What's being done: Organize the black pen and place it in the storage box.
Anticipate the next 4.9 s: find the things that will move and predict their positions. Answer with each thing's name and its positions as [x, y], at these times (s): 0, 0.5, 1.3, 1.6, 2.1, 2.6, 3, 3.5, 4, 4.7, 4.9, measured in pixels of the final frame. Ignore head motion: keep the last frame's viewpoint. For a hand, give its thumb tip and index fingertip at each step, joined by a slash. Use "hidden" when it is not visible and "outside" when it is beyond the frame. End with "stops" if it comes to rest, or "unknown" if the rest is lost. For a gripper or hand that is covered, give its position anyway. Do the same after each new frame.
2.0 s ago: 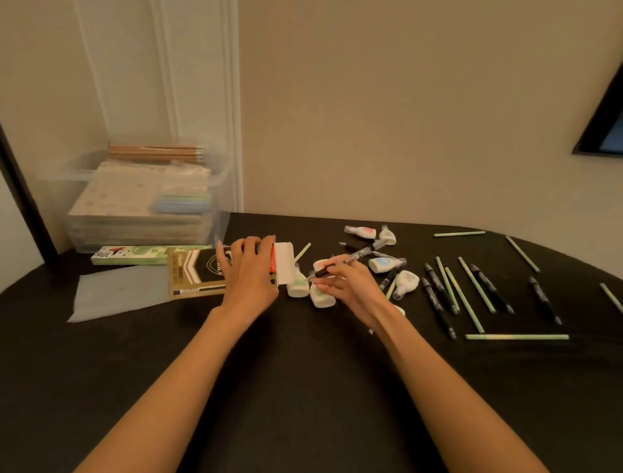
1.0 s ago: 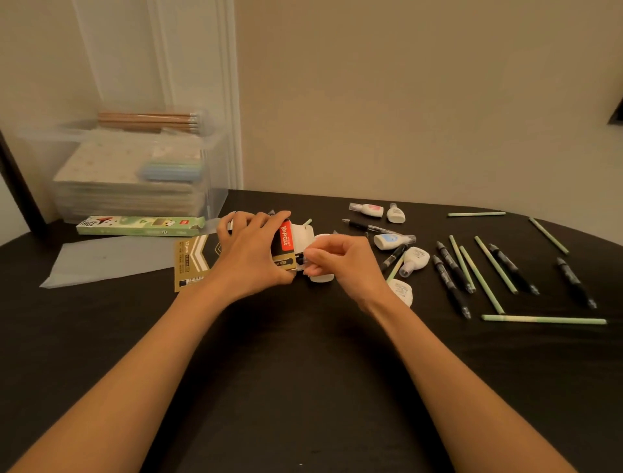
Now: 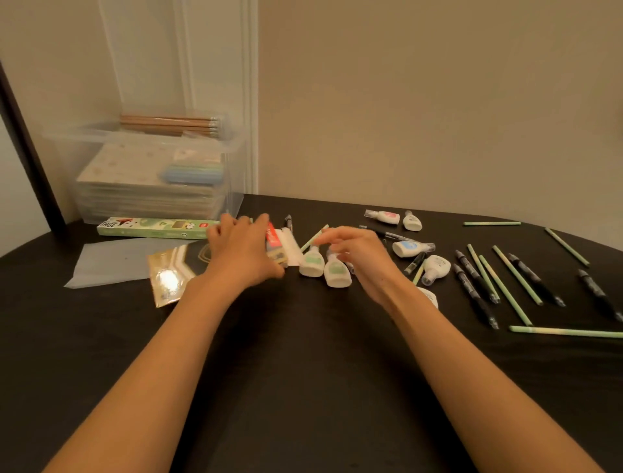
black and gold pen box: [218, 266] [196, 265] [237, 263] [259, 267] [264, 267] [265, 264] [267, 266] [272, 267] [274, 266] [253, 271] [252, 270]
black pen: [289, 224] [288, 231] [355, 218] [371, 231] [369, 240] [356, 252] [356, 245] hidden hidden hidden hidden
black pen: hidden [366, 279] [366, 279] [366, 279] [366, 279] [366, 279] [366, 279] [366, 279] [366, 279] [361, 261] [361, 241]
left hand: [284, 264]/[266, 208] [254, 257]/[238, 205] [298, 263]/[290, 204] [323, 279]/[313, 220] [327, 279]/[317, 221] [330, 274]/[317, 217] [333, 278]/[321, 220] [337, 281]/[328, 222] [337, 279]/[328, 218] [319, 274]/[306, 215] [318, 274]/[306, 215]
right hand: [329, 250]/[310, 241] [287, 229]/[294, 225] [333, 224]/[334, 218] [342, 237]/[342, 233] [338, 248]/[340, 240] [352, 236]/[344, 240] [356, 241]/[353, 235] [321, 274]/[312, 266] [326, 271]/[311, 270] [361, 267]/[374, 260] [369, 260]/[372, 268]

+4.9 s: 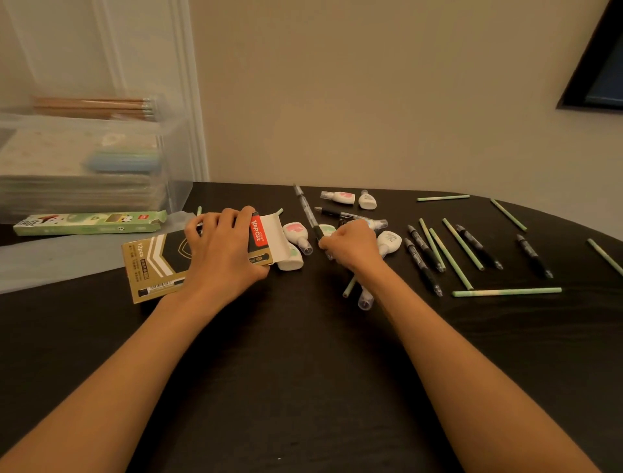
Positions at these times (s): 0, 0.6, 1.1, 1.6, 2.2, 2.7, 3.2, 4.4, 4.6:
black and gold pen box: [197, 259] [214, 255] [211, 254] [218, 255] [225, 257] [221, 259] stops
black pen: [341, 235] [341, 235] [341, 235] [341, 235] [341, 235] [347, 245] [343, 224] [317, 224] [302, 230]
left hand: [269, 259]/[251, 199] [285, 263]/[276, 202] [281, 264]/[270, 201] [287, 268]/[280, 204] [294, 272]/[288, 207] [295, 270]/[283, 206] [293, 269]/[280, 203] [292, 272]/[280, 208] [292, 271]/[278, 210]
right hand: [322, 241]/[326, 248] [289, 240]/[280, 228] [300, 228]/[299, 217] [285, 234]/[285, 236] [276, 251]/[268, 249] [350, 234]/[349, 246] [347, 234]/[363, 234] [297, 234]/[298, 218] [297, 239]/[286, 222]

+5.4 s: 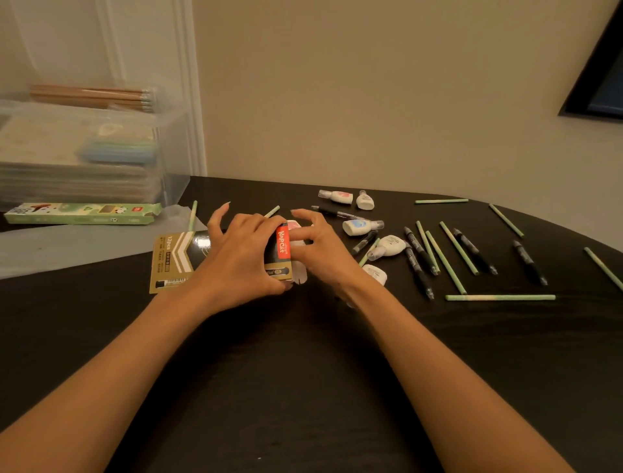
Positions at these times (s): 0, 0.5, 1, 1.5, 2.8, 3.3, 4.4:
black and gold pen box: [221, 258] [237, 256] [232, 254] [231, 255] [231, 259] [242, 262] [283, 254]
black pen: [362, 245] [354, 254] [363, 214] [361, 216] [321, 234] hidden hidden
black pen: [419, 271] [419, 271] [419, 271] [419, 271] [419, 271] [419, 271] [422, 231]
left hand: [295, 277]/[286, 212] [306, 267]/[296, 205] [302, 264]/[290, 200] [306, 267]/[289, 210] [308, 274]/[294, 211] [317, 284]/[305, 218] [356, 269]/[337, 207]
right hand: [275, 249]/[268, 239] [336, 241]/[361, 240] [342, 221]/[341, 225] [324, 220]/[327, 218] [307, 233]/[303, 225] [300, 241]/[292, 236] [396, 230]/[394, 233]

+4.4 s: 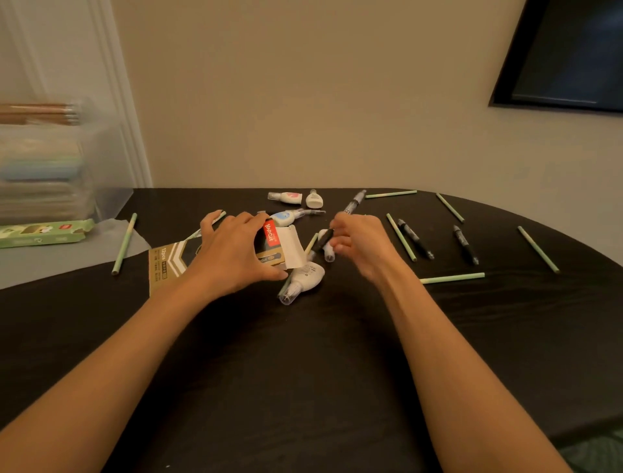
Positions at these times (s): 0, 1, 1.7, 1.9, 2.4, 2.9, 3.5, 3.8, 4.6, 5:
black and gold pen box: [216, 258] [203, 249] [216, 255] [205, 252] [215, 257] [216, 262] [222, 265] [223, 263] [203, 243] [201, 252]
black pen: [339, 222] [299, 221] [298, 236] [284, 221] [271, 230] hidden hidden hidden hidden hidden
black pen: [362, 242] [362, 242] [362, 242] [362, 242] [362, 242] [362, 242] [362, 242] [357, 238] [341, 224] [313, 216]
left hand: [291, 266]/[270, 207] [254, 274]/[260, 213] [275, 281]/[276, 229] [273, 274]/[264, 218] [277, 280]/[277, 224] [284, 287]/[270, 228] [294, 288]/[278, 228] [293, 285]/[280, 225] [263, 259]/[259, 200] [267, 257]/[256, 199]
right hand: [330, 225]/[327, 228] [274, 229]/[274, 217] [277, 243]/[270, 228] [290, 222]/[284, 208] [277, 231]/[273, 220] [270, 240]/[268, 232] [278, 239]/[277, 244] [297, 230]/[292, 228] [343, 235]/[342, 238] [298, 216]/[296, 215]

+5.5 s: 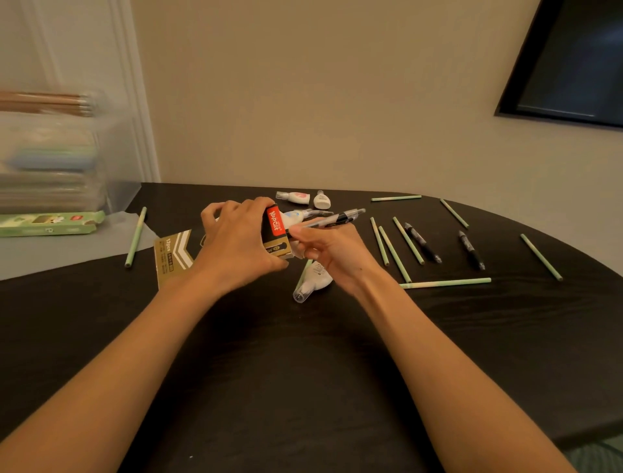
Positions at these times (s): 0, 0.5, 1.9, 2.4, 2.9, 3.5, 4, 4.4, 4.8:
black and gold pen box: [223, 248] [220, 250] [230, 222] [209, 209] [211, 211] [154, 237] [185, 250] [201, 251] [240, 245]
black pen: [326, 221] [308, 220] hidden hidden hidden hidden hidden hidden hidden
black pen: [306, 214] hidden hidden [302, 215] [311, 195] [264, 215] [266, 229] hidden hidden
left hand: [291, 254]/[275, 197] [289, 257]/[272, 199] [295, 225]/[277, 177] [264, 204]/[244, 166] [268, 207]/[252, 165] [223, 232]/[202, 181] [252, 265]/[248, 207] [267, 262]/[256, 204] [305, 254]/[291, 198]
right hand: [291, 230]/[291, 229] [316, 211]/[311, 209] [306, 203]/[297, 199] [328, 213]/[327, 207] [341, 199]/[336, 206] [303, 218]/[297, 225] [278, 219]/[273, 229] [263, 226]/[256, 224] [299, 219]/[290, 212]

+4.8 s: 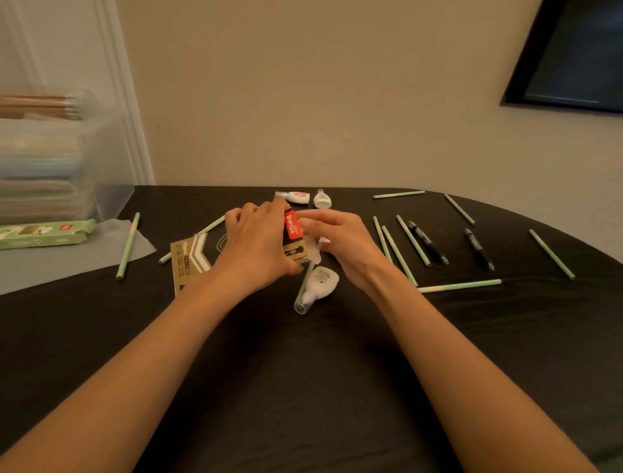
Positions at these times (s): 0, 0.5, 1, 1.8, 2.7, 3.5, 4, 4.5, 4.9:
black and gold pen box: [238, 254] [306, 241] [300, 240] [294, 240] [299, 243] [308, 241] stops
black pen: [427, 242] [429, 243] [431, 216] [380, 223] [371, 225] [369, 229] [368, 226] hidden hidden
left hand: [307, 261]/[291, 202] [362, 252]/[354, 193] [357, 252]/[346, 196] [354, 247]/[337, 193] [360, 255]/[342, 198] [368, 258]/[356, 203] [367, 259]/[354, 207] [370, 259]/[359, 205] [370, 261]/[361, 206]
right hand: [299, 224]/[290, 216] [435, 245]/[443, 246] [407, 217]/[412, 215] [411, 205]/[405, 209] [385, 213]/[374, 224] [371, 229]/[365, 226] [376, 231]/[369, 223] [366, 221]/[363, 224] [360, 229]/[354, 230]

